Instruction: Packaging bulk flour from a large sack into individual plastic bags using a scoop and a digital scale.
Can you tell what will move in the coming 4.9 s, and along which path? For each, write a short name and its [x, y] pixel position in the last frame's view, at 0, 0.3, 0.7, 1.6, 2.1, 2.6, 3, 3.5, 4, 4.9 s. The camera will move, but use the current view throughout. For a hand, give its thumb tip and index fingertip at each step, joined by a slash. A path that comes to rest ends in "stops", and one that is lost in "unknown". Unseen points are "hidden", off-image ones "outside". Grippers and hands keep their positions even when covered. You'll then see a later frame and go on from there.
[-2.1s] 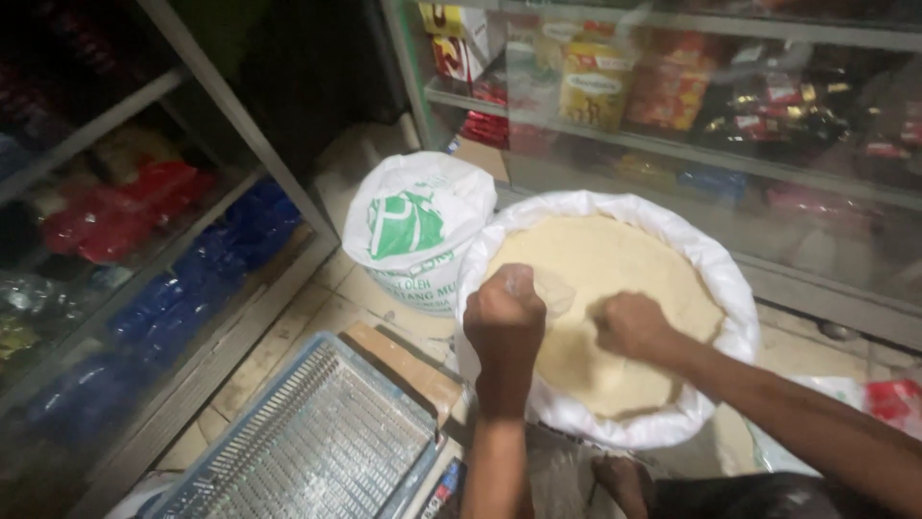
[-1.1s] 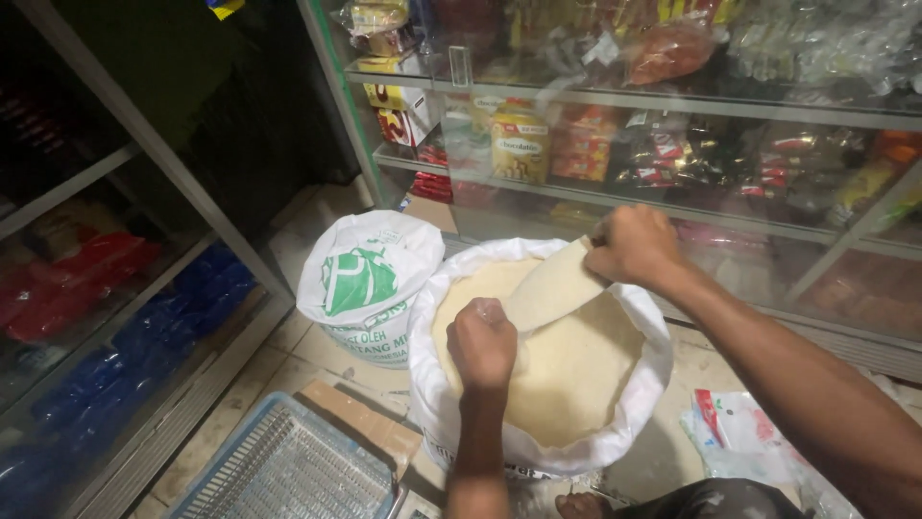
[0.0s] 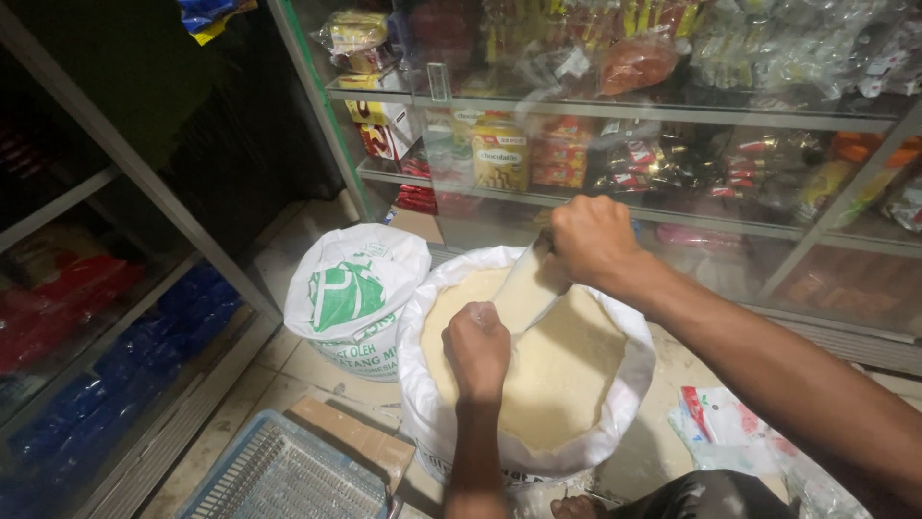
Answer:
metal scoop: [530, 285] [523, 288] [554, 259] [559, 344] stops
small clear plastic bag of flour: [507, 343] [509, 341] [506, 337] [513, 347] [494, 350] [500, 328] [497, 331] [504, 325] [462, 359] outside
left hand: [483, 309]/[496, 315] [482, 310]/[494, 316] [479, 310]/[490, 319] [480, 317]/[487, 313] [458, 306]/[458, 299] [470, 324]/[505, 318] [480, 336]/[444, 327] [480, 345]/[472, 326] [379, 309]/[403, 315] outside
right hand: [563, 253]/[571, 238] [538, 248]/[544, 237] [570, 222]/[573, 217] [535, 322]/[528, 320] [503, 328]/[517, 334] [501, 308]/[507, 310] [496, 291]/[509, 298] [495, 301]/[508, 300] [458, 324]/[474, 317] outside

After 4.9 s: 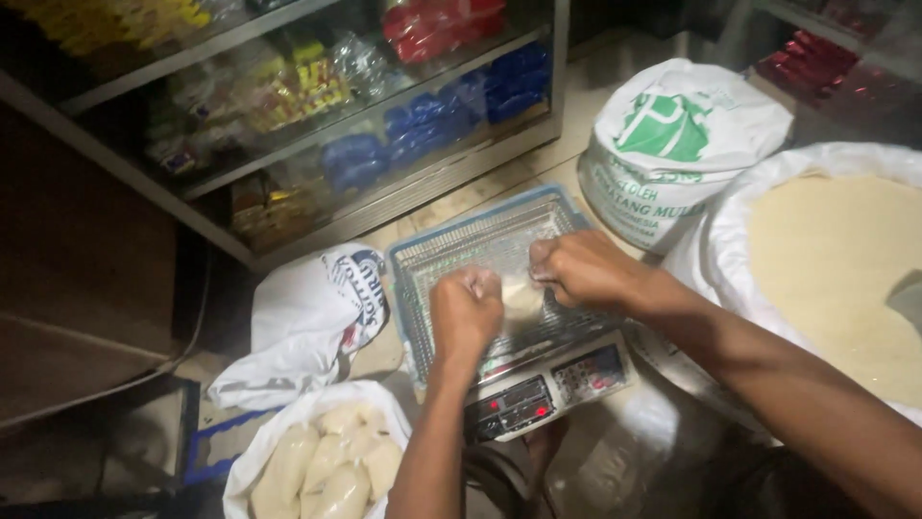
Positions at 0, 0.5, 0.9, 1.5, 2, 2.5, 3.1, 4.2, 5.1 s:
metal scoop: [908, 298] [908, 298] [908, 298] [908, 298] hidden hidden outside [569, 297] [555, 308]
small clear plastic bag of flour: [520, 298] [524, 323] [519, 323] [520, 323] [525, 322] [525, 325] [534, 332] [513, 329] [519, 336]
left hand: [492, 280]/[494, 292] [508, 318]/[509, 327] [498, 305]/[497, 321] [500, 311]/[494, 322] [485, 285]/[469, 294] [478, 283]/[464, 286] [509, 275]/[499, 274] [476, 321]/[478, 309] [468, 321]/[508, 301]
right hand: [545, 283]/[550, 286] [539, 319]/[547, 310] [524, 291]/[520, 293] [530, 304]/[535, 313] [553, 269]/[551, 263] [573, 271]/[570, 266] outside [599, 304]/[606, 259] [570, 302]/[580, 279]

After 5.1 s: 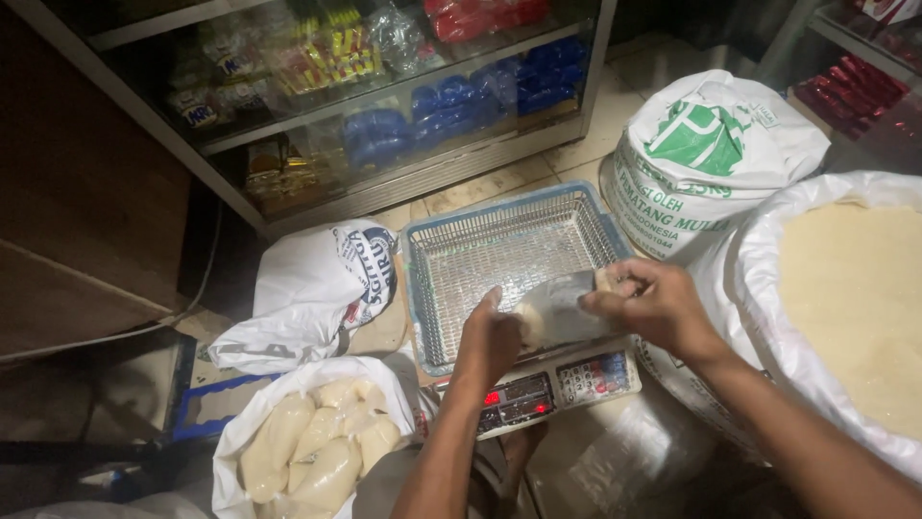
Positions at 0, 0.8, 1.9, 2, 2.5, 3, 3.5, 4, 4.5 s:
metal scoop: [565, 308] [598, 302] [830, 257] [906, 259] [838, 262] [571, 306] [558, 308] [588, 304] [596, 301]
left hand: [477, 311]/[520, 295] [471, 299]/[456, 271] [483, 289]/[477, 266] [491, 288]/[481, 264] [505, 303]/[489, 276] [515, 310]/[502, 288] [516, 313]/[505, 289] [490, 299]/[481, 278] [483, 294]/[474, 271]
right hand: [587, 303]/[598, 281] [645, 290]/[646, 284] [911, 271]/[911, 266] outside [879, 286]/[919, 254] [594, 309]/[607, 284] [569, 305]/[583, 298] [625, 298]/[640, 288] [630, 294]/[646, 287]

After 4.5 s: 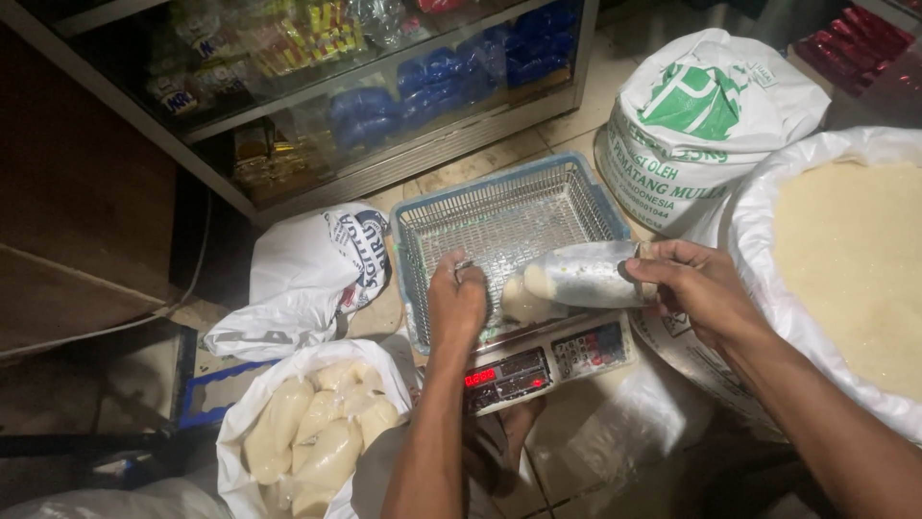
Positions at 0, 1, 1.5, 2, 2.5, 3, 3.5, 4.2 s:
metal scoop: [591, 275] [859, 231] [856, 214] [569, 285] [544, 293] [551, 289] [574, 279] [594, 281]
left hand: [476, 273]/[466, 250] [490, 262]/[480, 242] [485, 272]/[474, 250] [502, 285]/[488, 266] [502, 285]/[490, 269] [505, 283]/[494, 268] [482, 272]/[467, 258] [483, 272]/[466, 250]
right hand: [626, 266]/[642, 259] outside [910, 237]/outside [605, 283]/[625, 247] [558, 280]/[585, 287] [583, 280]/[598, 261] [615, 269]/[634, 260] [647, 270]/[647, 268]

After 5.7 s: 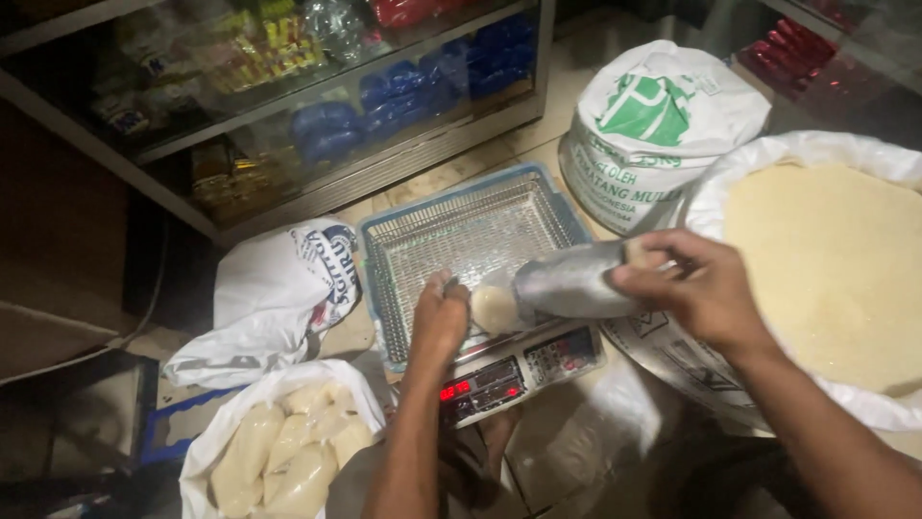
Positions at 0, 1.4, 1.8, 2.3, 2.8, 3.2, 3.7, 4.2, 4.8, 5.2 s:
metal scoop: [576, 281] [547, 289] [552, 290] [552, 290] [545, 292] [529, 301] [530, 297] [547, 292] [553, 292] [573, 291]
left hand: [460, 289]/[447, 274] [459, 284]/[445, 269] [457, 284]/[443, 270] [455, 287]/[442, 271] [461, 289]/[446, 273] [474, 308]/[461, 302] [481, 300]/[471, 281] [464, 289]/[450, 271] stops
right hand: [620, 278]/[635, 244] [580, 278]/[596, 268] [583, 276]/[600, 269] [583, 277]/[600, 269] [578, 280]/[596, 273] [566, 285]/[578, 269] [555, 286]/[571, 271] [579, 279]/[597, 273] [583, 279]/[600, 281] [610, 280]/[621, 282]

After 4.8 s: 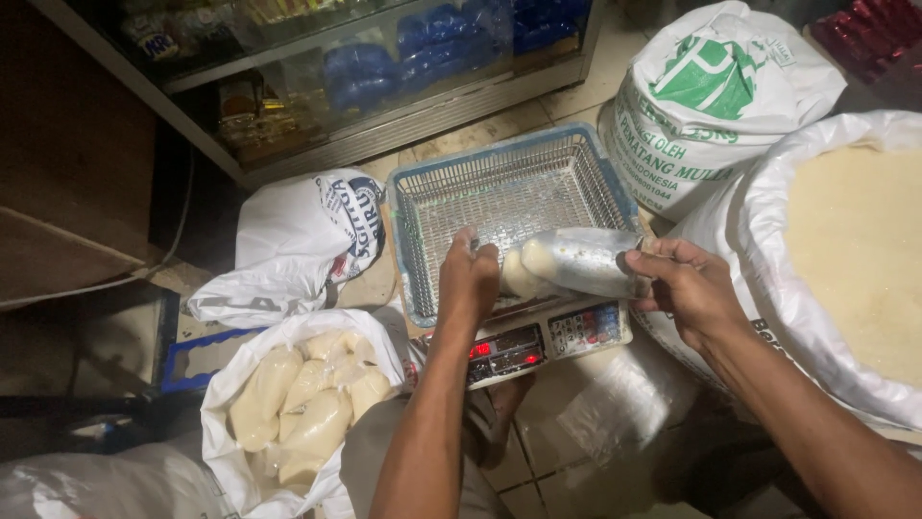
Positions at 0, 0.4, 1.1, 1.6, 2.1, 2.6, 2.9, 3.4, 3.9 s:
metal scoop: [585, 262] [607, 264] outside outside [582, 262] [551, 270] [552, 267] [585, 250] [584, 254]
small clear plastic bag of flour: [519, 275] [526, 270] [546, 259] [525, 268] [527, 283] [522, 284] [519, 283] [518, 272] [511, 276]
left hand: [491, 249]/[476, 232] [493, 244]/[475, 227] [560, 261]/[513, 235] [498, 263]/[500, 257] [509, 258]/[512, 272] [501, 259]/[505, 265] [498, 260]/[510, 269] [474, 244]/[463, 232] [470, 251]/[454, 228]
right hand: [621, 251]/[637, 255] [650, 255]/[660, 258] outside outside [603, 269]/[629, 230] [555, 265]/[577, 255] [568, 267]/[585, 244] [628, 246]/[641, 237] [634, 249]/[638, 240]

